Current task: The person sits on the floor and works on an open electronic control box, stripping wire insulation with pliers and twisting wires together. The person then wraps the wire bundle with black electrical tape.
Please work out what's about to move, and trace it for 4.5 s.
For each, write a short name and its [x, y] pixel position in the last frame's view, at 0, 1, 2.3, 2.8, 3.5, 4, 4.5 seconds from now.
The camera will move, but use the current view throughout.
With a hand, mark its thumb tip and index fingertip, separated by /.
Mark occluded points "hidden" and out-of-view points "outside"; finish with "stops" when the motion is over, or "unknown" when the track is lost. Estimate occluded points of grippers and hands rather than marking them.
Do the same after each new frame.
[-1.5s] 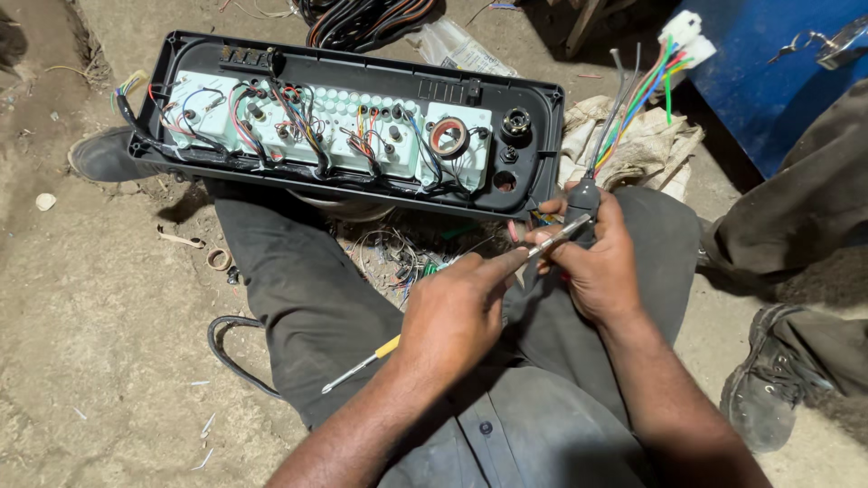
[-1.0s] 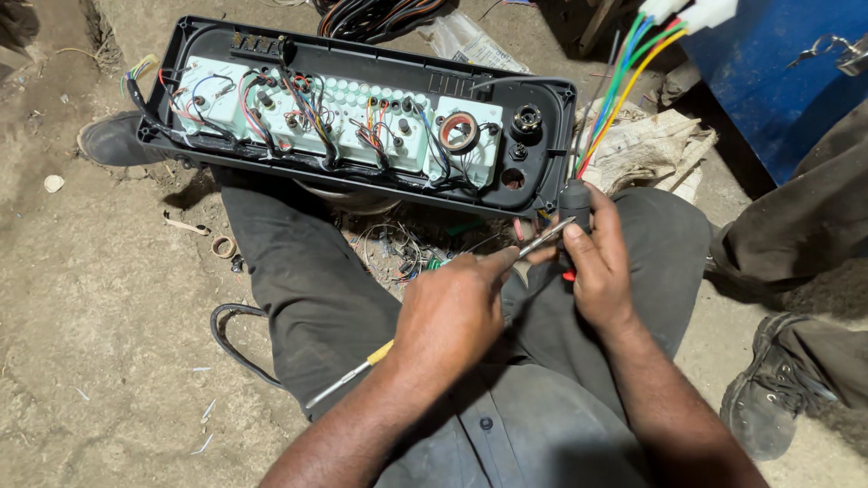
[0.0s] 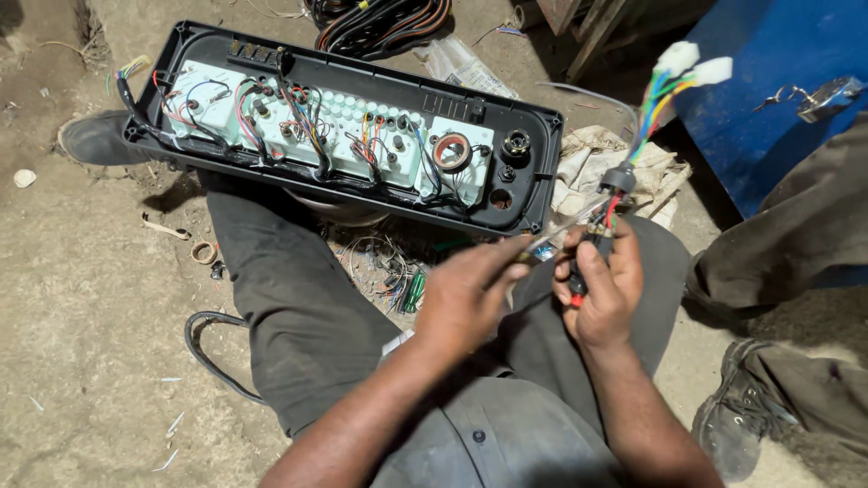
black ignition switch with coloured wire harness: [617, 190] [581, 211] [551, 286] [555, 297] [561, 294] [550, 291] [549, 300]
yellow-handled screwdriver: [495, 278] [388, 300] stops
left hand: [521, 272]/[521, 241] [531, 251]/[536, 235] [542, 268]/[556, 263] [555, 292]/[554, 269] [554, 286]/[560, 272] [540, 282]/[559, 271] [530, 296]/[558, 281]
right hand: [589, 246]/[596, 216] [584, 266]/[567, 229] [568, 342]/[544, 317] [567, 326]/[570, 313] [579, 319]/[571, 315] [568, 328]/[548, 317] [559, 351]/[550, 334]

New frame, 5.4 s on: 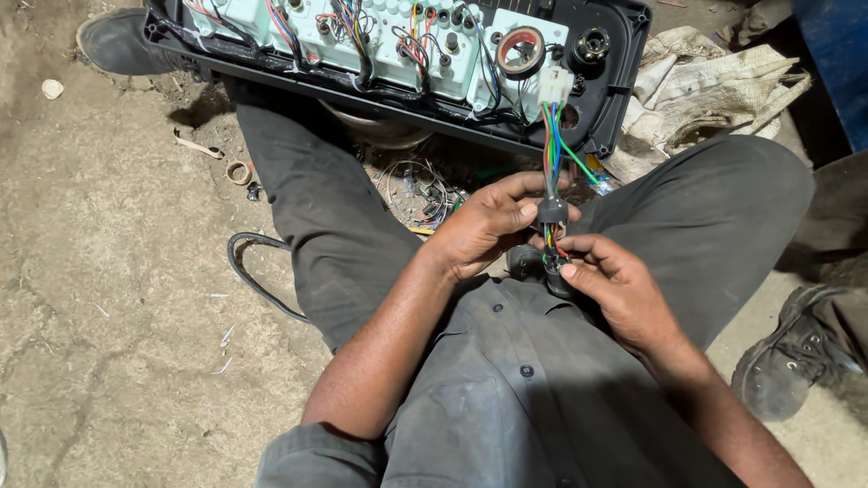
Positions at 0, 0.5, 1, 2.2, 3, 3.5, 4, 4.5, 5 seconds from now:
black ignition switch with coloured wire harness: [552, 210] [552, 208] [550, 207] [532, 212] [532, 211] [539, 208] [531, 208] stops
left hand: [534, 203]/[563, 181] [534, 202]/[561, 184] [535, 203]/[561, 183] [520, 166]/[525, 169] [510, 160]/[522, 164] [524, 163]/[531, 165] [526, 183]/[523, 174] [527, 185]/[526, 174] [531, 190]/[520, 171]
right hand: [568, 269]/[556, 249] [566, 262]/[554, 251] [563, 262]/[553, 252] [553, 277]/[545, 259] [560, 251]/[554, 232] [548, 158]/[546, 166] [549, 160]/[544, 169] [545, 167]/[540, 176] [565, 170]/[565, 167]

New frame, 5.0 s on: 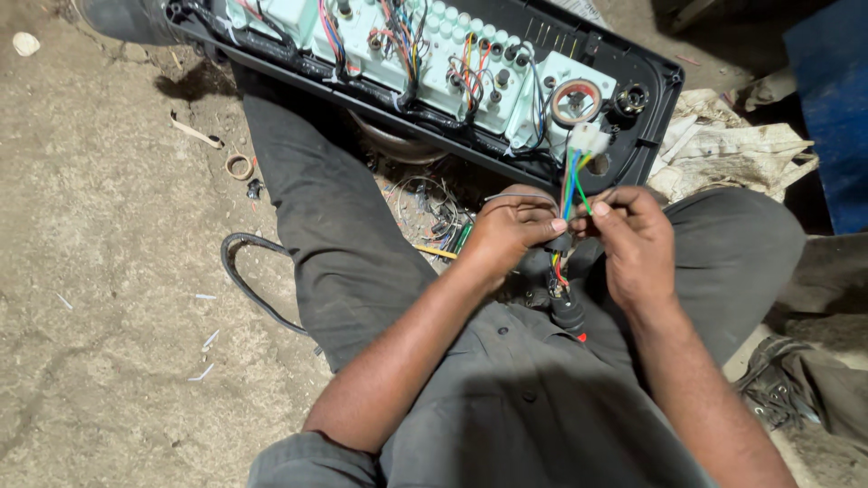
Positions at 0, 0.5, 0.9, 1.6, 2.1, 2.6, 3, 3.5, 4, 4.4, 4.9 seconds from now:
black ignition switch with coloured wire harness: [563, 237] [573, 238] [559, 231] [557, 245] [537, 248] [530, 262] [528, 273] [525, 275] [539, 320] [521, 366] [528, 317]
left hand: [565, 222]/[554, 202] [580, 230]/[576, 212] [561, 218]/[558, 209] [566, 239]/[551, 225] [558, 251]/[547, 245] [534, 263]/[534, 256] [541, 283]/[533, 269] [544, 302]/[529, 287] [560, 345]/[572, 293] [545, 381]/[544, 334] [550, 324]/[551, 304]
right hand: [600, 207]/[600, 203] [608, 221]/[606, 212] [556, 284]/[566, 237] [553, 310]/[557, 283] [558, 300]/[553, 269] [558, 305]/[565, 271] [556, 313]/[564, 278] [545, 320]/[565, 260] [550, 367]/[544, 324] [541, 412]/[524, 370] [543, 370]/[535, 350]

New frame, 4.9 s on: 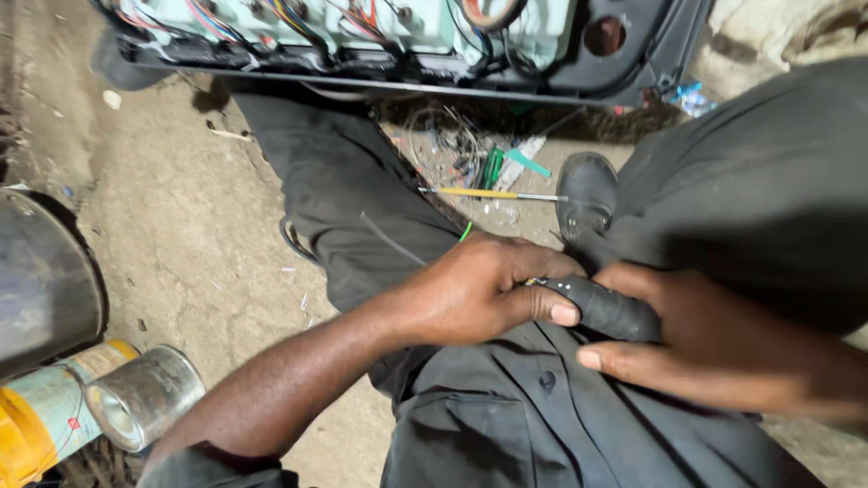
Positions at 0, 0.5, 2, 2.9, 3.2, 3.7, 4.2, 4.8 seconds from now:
black ignition switch with coloured wire harness: [563, 296] [568, 361] [667, 205] [658, 258] [648, 269] [641, 271] [652, 257] [643, 308]
left hand: [568, 327]/[582, 284] [582, 405]/[576, 337] [643, 234]/[641, 181] [623, 203]/[630, 175] [612, 225]/[619, 199] [617, 223]/[624, 191] [634, 225]/[630, 200] [808, 190]/[862, 106]
right hand: [597, 360]/[600, 320] [616, 396]/[614, 334] [678, 337]/[703, 291] [783, 159]/[816, 94] [787, 160]/[800, 104] [785, 175]/[722, 172] outside [809, 87]/[825, 19]

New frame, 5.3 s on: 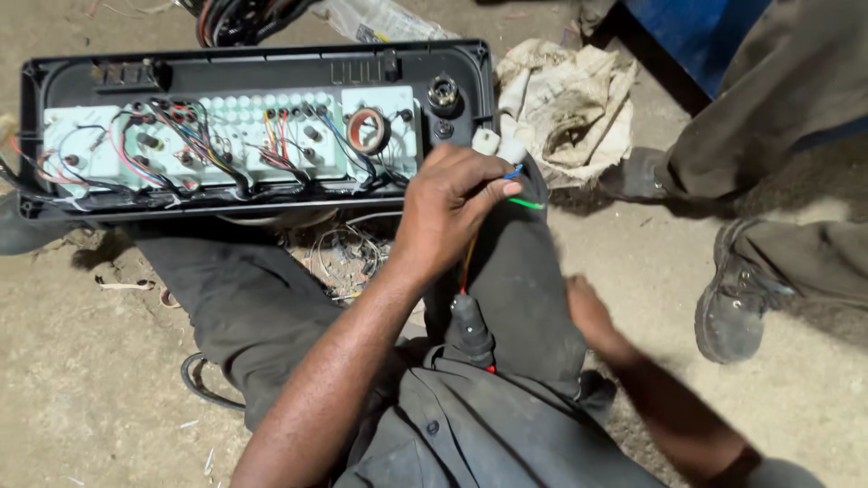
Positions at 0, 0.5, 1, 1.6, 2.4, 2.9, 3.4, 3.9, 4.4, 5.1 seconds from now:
black ignition switch with coloured wire harness: [465, 278] [470, 274] [466, 272] [473, 296] [473, 311] [473, 284] [476, 282] [478, 293] [479, 298] [458, 310]
red-handled pliers: hidden hidden hidden [594, 175] [580, 182] [616, 192] [580, 184] [575, 179] [574, 175] [542, 166]
left hand: [514, 189]/[505, 174] [518, 160]/[528, 156] [514, 148]/[530, 147] [544, 161]/[546, 145] [548, 165]/[544, 151] [548, 170]/[551, 152] [543, 166]/[539, 162] [548, 160]/[545, 151] [545, 156]/[540, 143] [513, 148]/[509, 156]
right hand: [565, 293]/[560, 283] [513, 309]/[507, 300] [544, 316]/[537, 306] [594, 235]/[579, 186] [585, 219]/[581, 200] [602, 258]/[581, 209] [578, 235]/[585, 191] [576, 230]/[576, 185] [578, 212]/[578, 183] [561, 210]/[540, 209]

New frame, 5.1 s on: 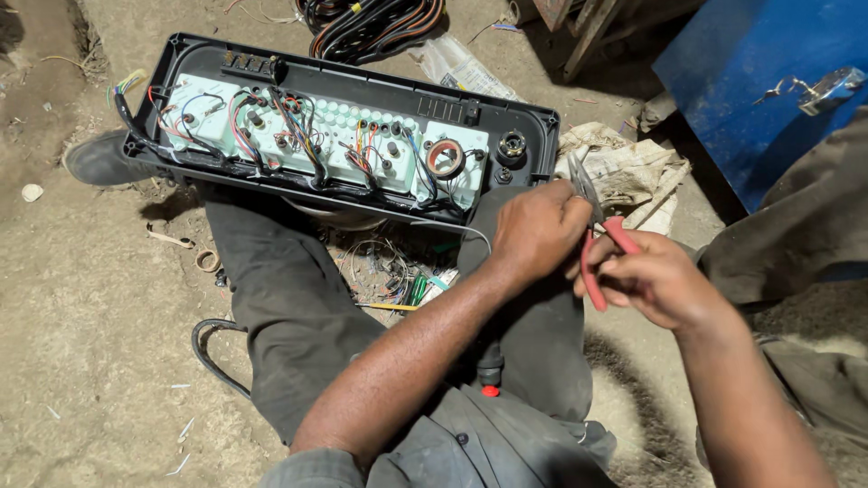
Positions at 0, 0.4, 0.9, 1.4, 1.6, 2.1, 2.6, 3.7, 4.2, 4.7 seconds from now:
black ignition switch with coloured wire harness: [494, 336] [496, 302] [501, 299] [526, 282] [527, 281] [536, 277] [540, 283] [524, 293] [520, 283] [522, 281]
red-handled pliers: [598, 225] [620, 278] hidden hidden hidden hidden hidden hidden hidden hidden
left hand: [580, 202]/[571, 209] [584, 215]/[595, 207] [597, 222]/[606, 202] [513, 285]/[512, 266] [503, 286]/[507, 265] [529, 279]/[526, 265] [538, 263]/[534, 259] [542, 244]/[547, 243] [534, 233]/[539, 237] [535, 234]/[539, 236]
right hand: [608, 267]/[588, 263] [604, 298]/[595, 293] [648, 239]/[652, 216] [589, 246]/[588, 235] [597, 239]/[597, 239] [594, 249]/[574, 243] [573, 219]/[563, 226] [551, 257]/[549, 250] [562, 370]/[557, 364] [508, 344]/[496, 336]

